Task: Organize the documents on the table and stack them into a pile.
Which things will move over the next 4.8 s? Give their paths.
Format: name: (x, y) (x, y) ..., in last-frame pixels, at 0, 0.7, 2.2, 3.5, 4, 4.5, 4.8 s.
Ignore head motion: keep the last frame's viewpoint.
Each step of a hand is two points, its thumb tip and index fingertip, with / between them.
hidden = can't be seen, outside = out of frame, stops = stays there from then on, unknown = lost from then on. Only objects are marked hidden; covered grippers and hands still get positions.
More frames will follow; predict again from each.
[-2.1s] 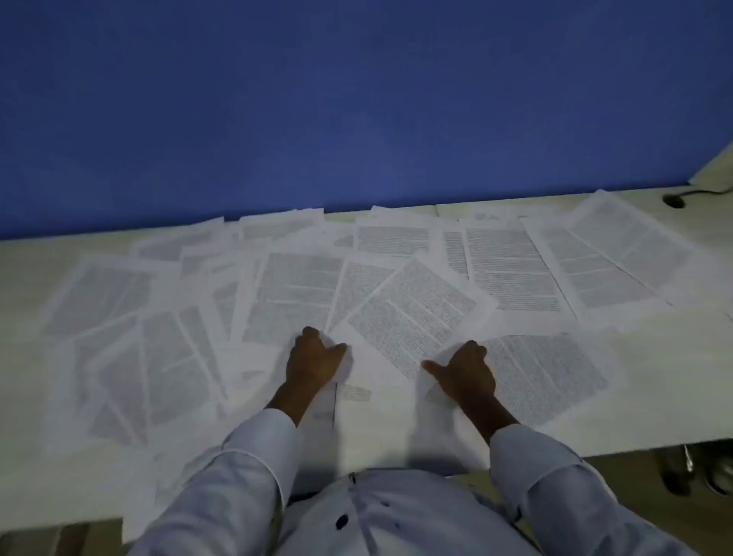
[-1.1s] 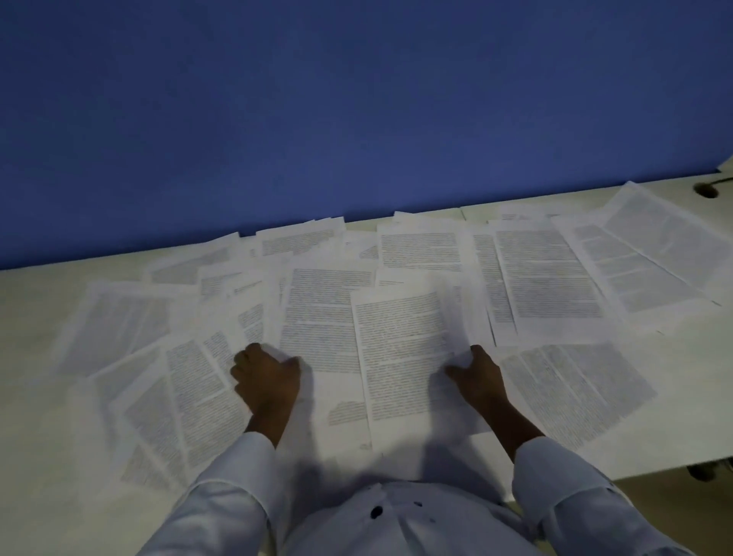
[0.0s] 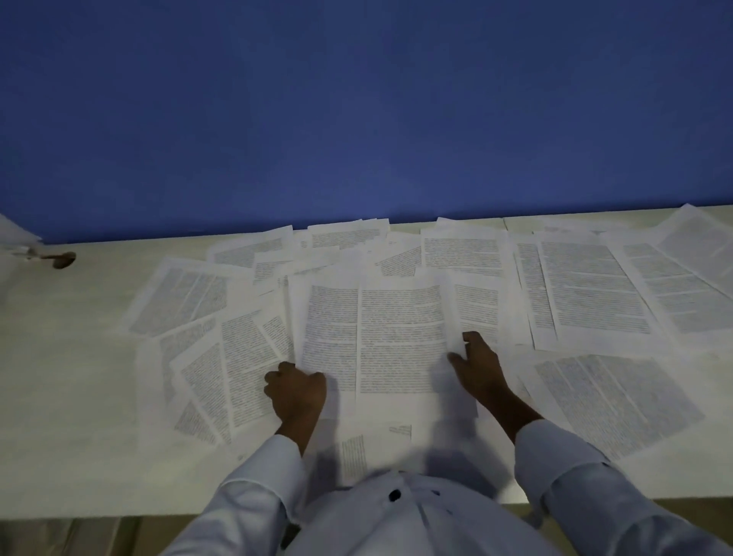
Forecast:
stack of printed sheets: (387, 342) (375, 342) (337, 360) (306, 237) (309, 227) (320, 314) (357, 386)
left hand: (319, 376)/(293, 375) (316, 359)/(307, 364) (307, 382)/(310, 365) (287, 263)/(267, 238) (303, 273)/(278, 249) (301, 327)/(291, 303) (314, 378)/(313, 358)
right hand: (451, 355)/(459, 341) (419, 360)/(439, 342) (399, 337)/(392, 344) (416, 286)/(414, 282) (441, 268)/(411, 264) (418, 314)/(411, 309) (381, 361)/(369, 346)

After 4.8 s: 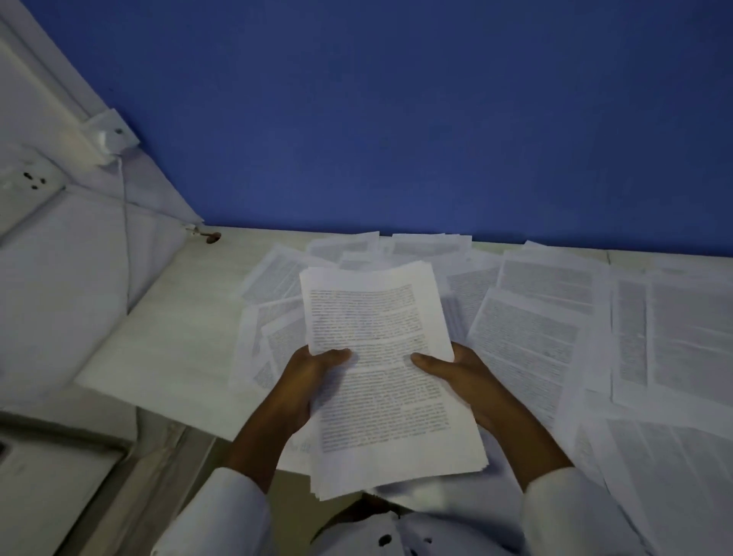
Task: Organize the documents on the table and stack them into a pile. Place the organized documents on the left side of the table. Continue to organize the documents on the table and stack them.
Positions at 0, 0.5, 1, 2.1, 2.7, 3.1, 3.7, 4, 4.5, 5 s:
stack of printed sheets: (384, 373) (299, 344) (161, 342) (108, 330) stops
stack of printed sheets: (270, 344) (270, 344) (270, 344) (270, 344) (266, 336) (262, 336) (254, 333) (255, 338) (251, 339) (248, 341)
left hand: (350, 357)/(356, 342) (293, 362)/(294, 348) (181, 386)/(185, 370) (231, 350)/(224, 339) (251, 327)/(234, 331) (254, 314)/(254, 333) (264, 304)/(262, 300) (275, 327)/(274, 301) (274, 335)/(267, 302) (269, 314)/(265, 315)
right hand: (413, 358)/(407, 344) (359, 346)/(359, 335) (228, 348)/(232, 343) (301, 358)/(313, 351) (273, 396)/(324, 350) (275, 390)/(319, 352) (275, 391)/(293, 366) (283, 384)/(290, 372) (281, 383)/(293, 371) (295, 371)/(306, 372)

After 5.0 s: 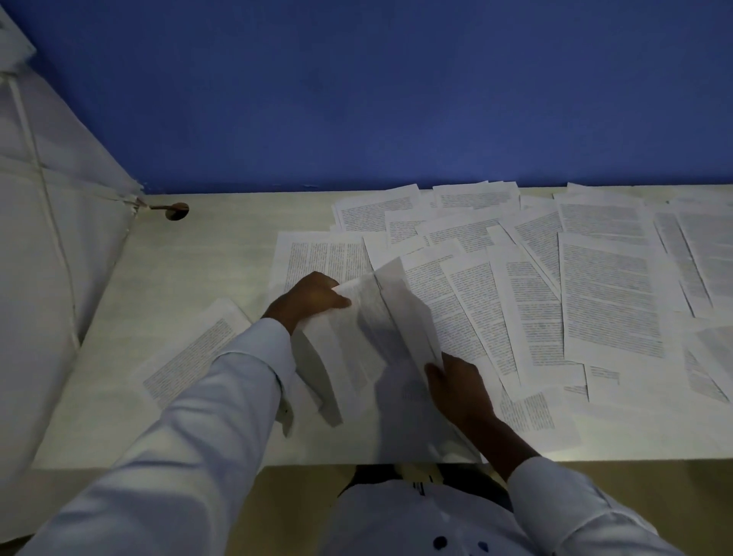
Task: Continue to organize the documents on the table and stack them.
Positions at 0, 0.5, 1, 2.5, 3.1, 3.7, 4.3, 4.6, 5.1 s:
stack of printed sheets: (369, 342) (370, 375) (386, 422) (482, 526) (601, 517) (444, 457) (428, 490) (429, 488) (484, 481)
left hand: (351, 301)/(340, 303) (349, 379)/(349, 366) (372, 380)/(374, 384) (295, 500)/(274, 486) (363, 452)/(363, 433) (368, 430)/(372, 427) (368, 443)/(371, 435) (368, 447)/(368, 440) (397, 432)/(378, 418)
right hand: (429, 362)/(431, 359) (409, 341)/(415, 362) (400, 367)/(406, 378) (451, 358)/(449, 363) (514, 343)/(502, 333) (543, 360)/(539, 356) (427, 470)/(428, 481) (464, 499)/(478, 505) (468, 401)/(475, 376)

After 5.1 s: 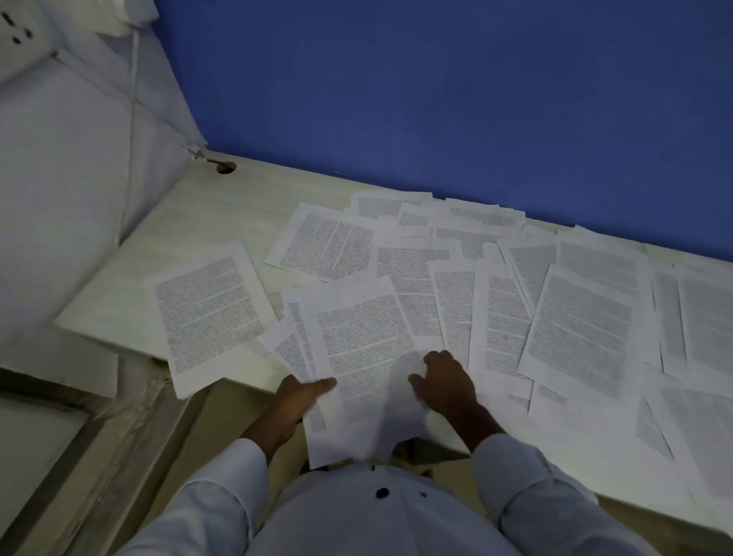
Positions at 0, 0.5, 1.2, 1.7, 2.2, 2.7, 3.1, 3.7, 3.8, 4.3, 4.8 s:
stack of printed sheets: (355, 361) (357, 346) (391, 326) (367, 312) (338, 327) (346, 355) (347, 359) (343, 357) (343, 358) (335, 350) (318, 346)
left hand: (337, 379)/(328, 367) (326, 370)/(324, 345) (337, 328)/(344, 322) (342, 300)/(349, 293) (306, 316)/(323, 312) (300, 364)/(303, 365) (303, 365)/(301, 366) (303, 367)/(306, 368) (302, 367)/(303, 370) (309, 357)/(304, 354) (289, 367)/(289, 344)
right hand: (410, 374)/(426, 360) (410, 334)/(421, 328) (481, 287)/(472, 293) (354, 296)/(341, 279) (391, 306)/(395, 324) (385, 349)/(388, 345) (360, 385)/(389, 337) (369, 392)/(386, 365) (370, 398)/(386, 370) (346, 412)/(338, 391) (376, 333)/(400, 310)

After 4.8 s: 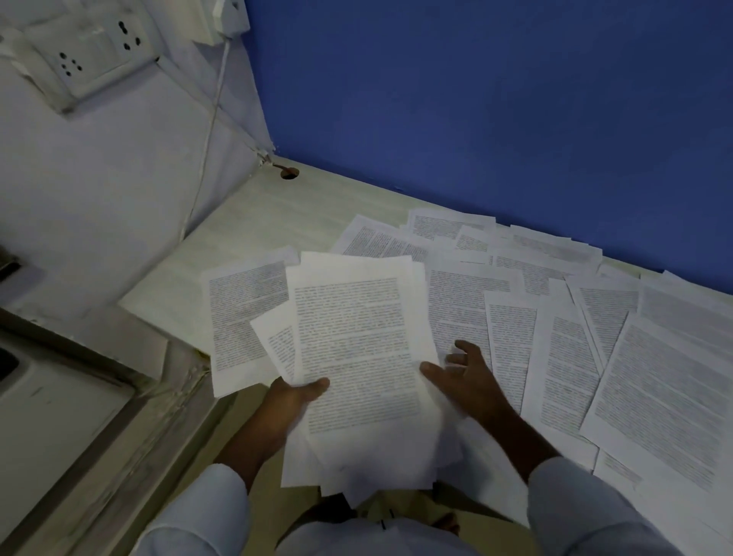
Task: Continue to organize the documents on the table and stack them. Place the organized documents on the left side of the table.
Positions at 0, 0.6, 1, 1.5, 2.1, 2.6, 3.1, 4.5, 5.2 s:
stack of printed sheets: (357, 367) (387, 323) (379, 198) (407, 221) (422, 342) (446, 406) (444, 401) (258, 295) (258, 298)
left hand: (326, 385)/(328, 360) (372, 313)/(366, 299) (372, 221)/(357, 190) (385, 228)/(360, 203) (399, 359)/(402, 333) (423, 396)/(430, 392) (408, 421)/(425, 416) (211, 336)/(220, 353) (226, 339)/(225, 332)
right hand: (422, 364)/(449, 341) (421, 324)/(425, 298) (498, 269)/(488, 272) (509, 274)/(476, 274) (546, 337)/(502, 333) (526, 393)/(485, 373) (525, 386)/(490, 379) (299, 298)/(307, 292) (341, 332)/(350, 321)

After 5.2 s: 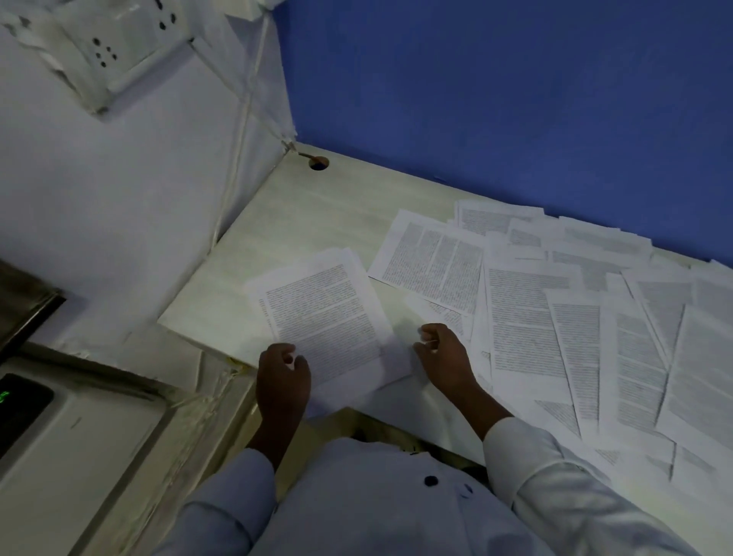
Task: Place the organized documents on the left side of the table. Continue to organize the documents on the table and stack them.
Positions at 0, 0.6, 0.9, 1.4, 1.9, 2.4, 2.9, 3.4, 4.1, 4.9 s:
loose bunch of printed sheets: (433, 264) (433, 264) (433, 264) (439, 259) (453, 258) (446, 244) (433, 251) (391, 263) (418, 330) (424, 335)
left hand: (299, 360)/(295, 353) (421, 326)/(412, 317) (428, 318)/(416, 314) (449, 297)/(447, 312) (481, 301)/(476, 295) (451, 287)/(449, 282) (428, 271)/(415, 268) (360, 277)/(356, 268) (378, 303)/(371, 298) (393, 340)/(393, 331)
right hand: (416, 345)/(421, 332) (454, 357)/(497, 323) (456, 349)/(499, 313) (472, 334)/(500, 318) (502, 321)/(520, 312) (532, 326)/(543, 322) (528, 330)/(538, 325) (502, 299)/(502, 309) (509, 348)/(500, 361) (468, 308)/(475, 311)

